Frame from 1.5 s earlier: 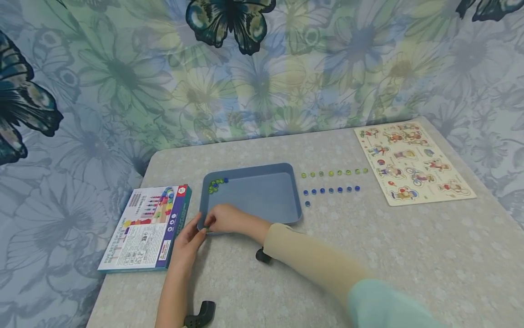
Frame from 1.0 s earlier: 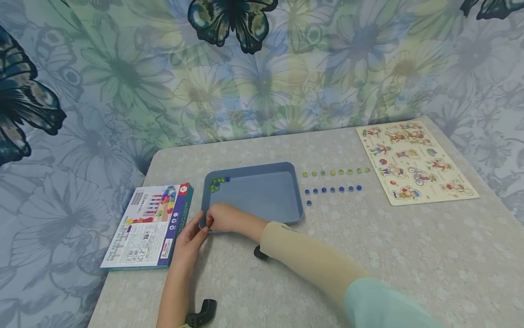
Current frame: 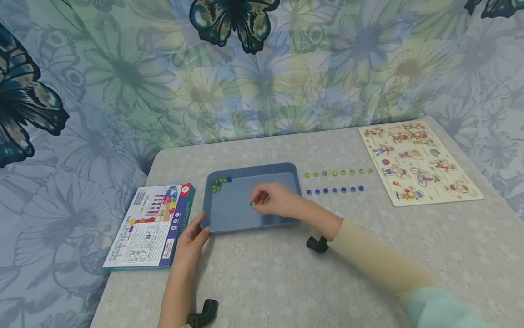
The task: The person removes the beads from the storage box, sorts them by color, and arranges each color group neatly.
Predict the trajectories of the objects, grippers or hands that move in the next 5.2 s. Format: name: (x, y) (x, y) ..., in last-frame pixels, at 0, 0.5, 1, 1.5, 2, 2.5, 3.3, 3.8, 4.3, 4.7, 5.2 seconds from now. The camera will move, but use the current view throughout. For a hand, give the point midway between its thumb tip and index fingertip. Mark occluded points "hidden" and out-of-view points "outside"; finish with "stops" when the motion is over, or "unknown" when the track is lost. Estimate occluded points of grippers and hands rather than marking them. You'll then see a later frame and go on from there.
green glass bead: (251, 203) (308, 179) (309, 183) stops
green glass bead: (219, 189) (219, 189) (219, 189) (219, 189) (219, 189) (219, 189) (219, 189) (217, 193) (215, 194) (213, 198) hidden
right hand: (246, 207) (301, 180) (303, 184) (302, 185) (303, 178) (254, 186) (212, 191) (208, 195) (207, 195) (204, 199) (207, 203)

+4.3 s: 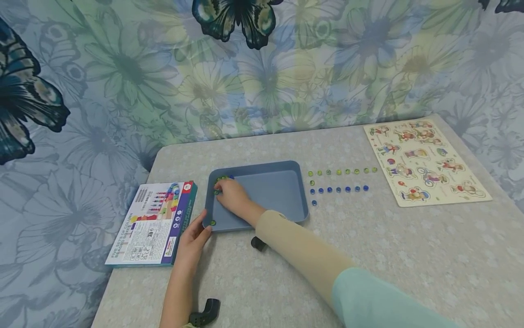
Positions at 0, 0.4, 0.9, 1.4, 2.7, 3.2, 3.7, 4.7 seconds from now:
green glass bead: (217, 192) (216, 196) hidden hidden (321, 179) stops
right hand: (209, 193) (207, 197) (209, 202) (212, 207) (315, 182) (315, 182) (293, 178) (207, 220)

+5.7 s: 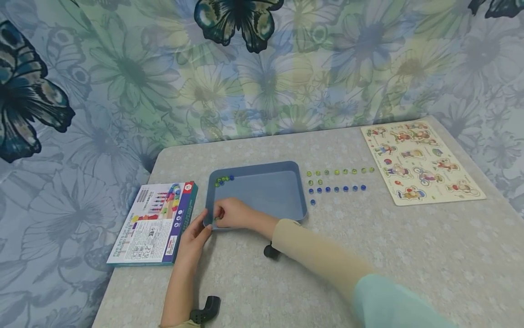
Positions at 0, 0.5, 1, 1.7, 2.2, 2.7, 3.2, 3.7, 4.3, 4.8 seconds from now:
green glass bead: (216, 219) (276, 186) (328, 178) stops
right hand: (211, 220) (270, 189) (323, 180) (323, 182) (312, 170) (252, 185) (228, 182) (222, 181) (221, 184) (219, 188)

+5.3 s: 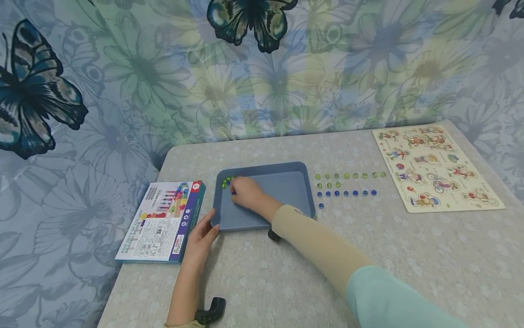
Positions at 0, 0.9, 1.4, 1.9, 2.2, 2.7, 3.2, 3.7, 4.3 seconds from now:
blue glass bead: (233, 192) (255, 190) (373, 184) (368, 202) (384, 192) stops
right hand: (226, 195) (249, 193) (363, 187) (364, 204) (377, 194) (376, 192) (375, 191) (374, 185) (280, 165)

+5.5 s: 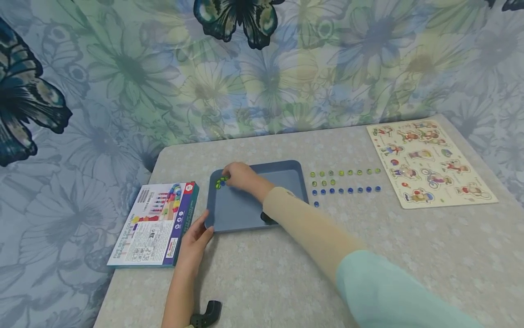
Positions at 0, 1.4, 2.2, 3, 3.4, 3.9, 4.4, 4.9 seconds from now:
green glass bead: (226, 178) hidden (294, 172) (343, 179) stops
right hand: (217, 179) (217, 184) (288, 175) (335, 182) (334, 183) (311, 177) (241, 216) (210, 223)

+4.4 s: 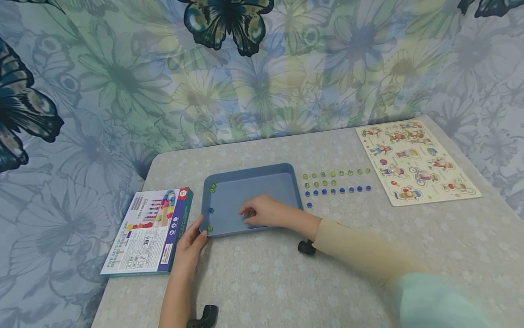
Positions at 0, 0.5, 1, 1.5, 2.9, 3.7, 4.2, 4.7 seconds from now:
green glass bead: (210, 229) (210, 229) (209, 228) (209, 225) (329, 178) (343, 181) stops
right hand: (236, 219) (204, 228) (203, 229) (205, 227) (322, 180) (336, 182) (337, 182) (336, 176)

